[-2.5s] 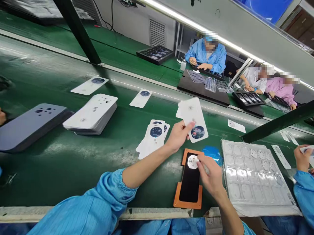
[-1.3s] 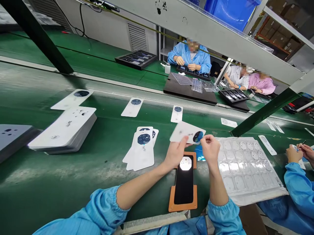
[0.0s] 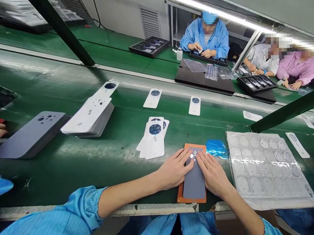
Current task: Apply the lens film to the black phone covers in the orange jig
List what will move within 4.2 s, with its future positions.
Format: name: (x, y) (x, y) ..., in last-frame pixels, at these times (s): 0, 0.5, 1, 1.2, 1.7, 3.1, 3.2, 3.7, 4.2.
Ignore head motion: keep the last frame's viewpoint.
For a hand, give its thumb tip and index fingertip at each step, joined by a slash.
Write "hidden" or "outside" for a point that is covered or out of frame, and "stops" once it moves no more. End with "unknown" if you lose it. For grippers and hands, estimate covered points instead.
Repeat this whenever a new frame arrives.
white phone back cover: (194, 174) (195, 173) (194, 173) (195, 172) (195, 173) (195, 173) (194, 173) (219, 160) (217, 159)
left hand: (185, 172)/(193, 160) (184, 170)/(193, 161) (186, 172)/(192, 162) (186, 174)/(193, 163) (192, 159)/(193, 148) (197, 153)/(193, 149) (197, 154)/(193, 150) (207, 153)/(206, 149) (207, 158)/(206, 149)
right hand: (204, 170)/(196, 156) (204, 173)/(197, 157) (205, 181)/(198, 162) (206, 181)/(198, 162) (206, 181)/(198, 162) (205, 181)/(198, 161) (205, 181)/(198, 161) (220, 164)/(218, 160) (217, 163)/(216, 161)

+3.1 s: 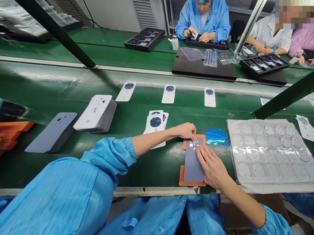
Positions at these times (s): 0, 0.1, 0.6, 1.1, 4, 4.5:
white phone back cover: (194, 161) (193, 161) (217, 148) (216, 148) (255, 191) (226, 154)
round white lens film: hidden hidden (206, 149) (206, 147) (224, 172) (212, 162)
left hand: (196, 142)/(191, 139) (196, 143)/(192, 140) (204, 141)/(204, 138) (205, 147)/(205, 138) (220, 174)/(215, 169) (211, 158)/(205, 157)
right hand: (204, 168)/(197, 150) (204, 168)/(196, 150) (218, 152)/(217, 148) (216, 151)/(215, 149) (218, 177)/(211, 170) (217, 169)/(217, 178)

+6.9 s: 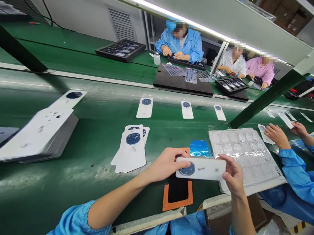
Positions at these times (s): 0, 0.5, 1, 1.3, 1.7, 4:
white phone back cover: (201, 168) (195, 159) (194, 158) (193, 158) (195, 152) hidden
white phone back cover: (187, 110) (187, 110) (187, 110) (187, 110) (187, 110) (193, 107)
round white lens film: (186, 168) (186, 155) (185, 154) (185, 155) (188, 149) hidden
left hand: (190, 164)/(188, 167) (187, 149)/(187, 151) (184, 150)/(184, 149) (183, 150)/(184, 149) (189, 147)/(189, 143) (36, 84)/(38, 83)
right hand: (216, 172)/(214, 157) (192, 154)/(197, 157) (187, 151)/(192, 150) (186, 151)/(193, 150) (190, 145)/(196, 147) (185, 101)/(186, 102)

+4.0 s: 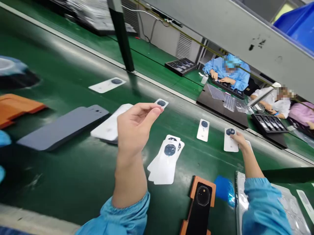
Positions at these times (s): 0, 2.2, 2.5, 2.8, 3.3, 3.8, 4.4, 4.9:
white phone back cover: (231, 140) hidden hidden (207, 138) (209, 136) (227, 173) (234, 182) (232, 184)
round white lens film: hidden hidden (287, 217) (207, 194) (205, 196) (212, 203) stops
right hand: (224, 131)/(224, 131) outside (294, 221)/(293, 216) (214, 207)/(206, 197) (203, 208)/(199, 197) (243, 188)/(240, 183) (244, 188)/(241, 183) (245, 188)/(241, 184)

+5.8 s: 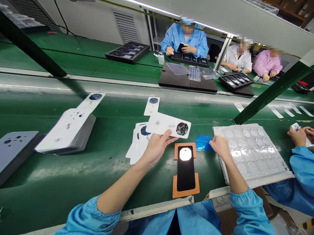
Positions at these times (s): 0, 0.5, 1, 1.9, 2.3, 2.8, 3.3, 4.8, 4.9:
white phone back cover: (169, 126) (188, 167) (187, 171) (187, 172) (187, 173) (202, 155) (222, 166) (209, 111) (209, 111)
left hand: (172, 129)/(177, 131) (180, 164)/(188, 158) (177, 164)/(184, 156) (176, 169)/(183, 158) (176, 171)/(183, 160) (181, 162)/(184, 144) (196, 165)/(200, 167) (140, 100)/(137, 98) (130, 98)/(125, 97)
right hand: (213, 141)/(214, 144) (195, 164)/(188, 158) (196, 162)/(187, 155) (197, 172)/(188, 157) (197, 175)/(188, 159) (201, 164)/(197, 158) (212, 166)/(211, 165) (182, 114)/(188, 113) (176, 114)/(184, 108)

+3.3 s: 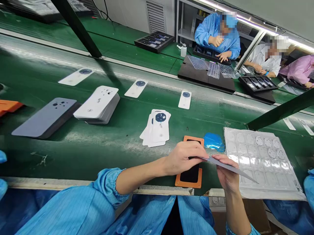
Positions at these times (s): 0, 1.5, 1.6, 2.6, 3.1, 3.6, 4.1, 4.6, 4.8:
white phone back cover: (228, 168) (224, 110) stops
white phone back cover: (185, 99) (185, 99) (185, 99) (196, 102) (175, 85) (177, 93) (188, 100) (202, 116) (202, 118)
round white lens film: hidden hidden hidden hidden (272, 152) (193, 145) (193, 148) stops
left hand: (206, 159)/(209, 162) (163, 86)/(160, 84) (154, 82)/(150, 82) (192, 107)/(190, 109) (188, 98)/(184, 95) (186, 103)/(185, 101) (195, 106)/(195, 108) (204, 116)/(210, 115) (205, 118)/(210, 113)
right hand: (220, 165)/(218, 163) (195, 109)/(201, 109) (190, 107)/(198, 103) (264, 141)/(264, 142) (271, 144)/(275, 147) (201, 152)/(194, 146) (202, 142)/(197, 137) (210, 119)/(209, 120) (210, 118)/(209, 119)

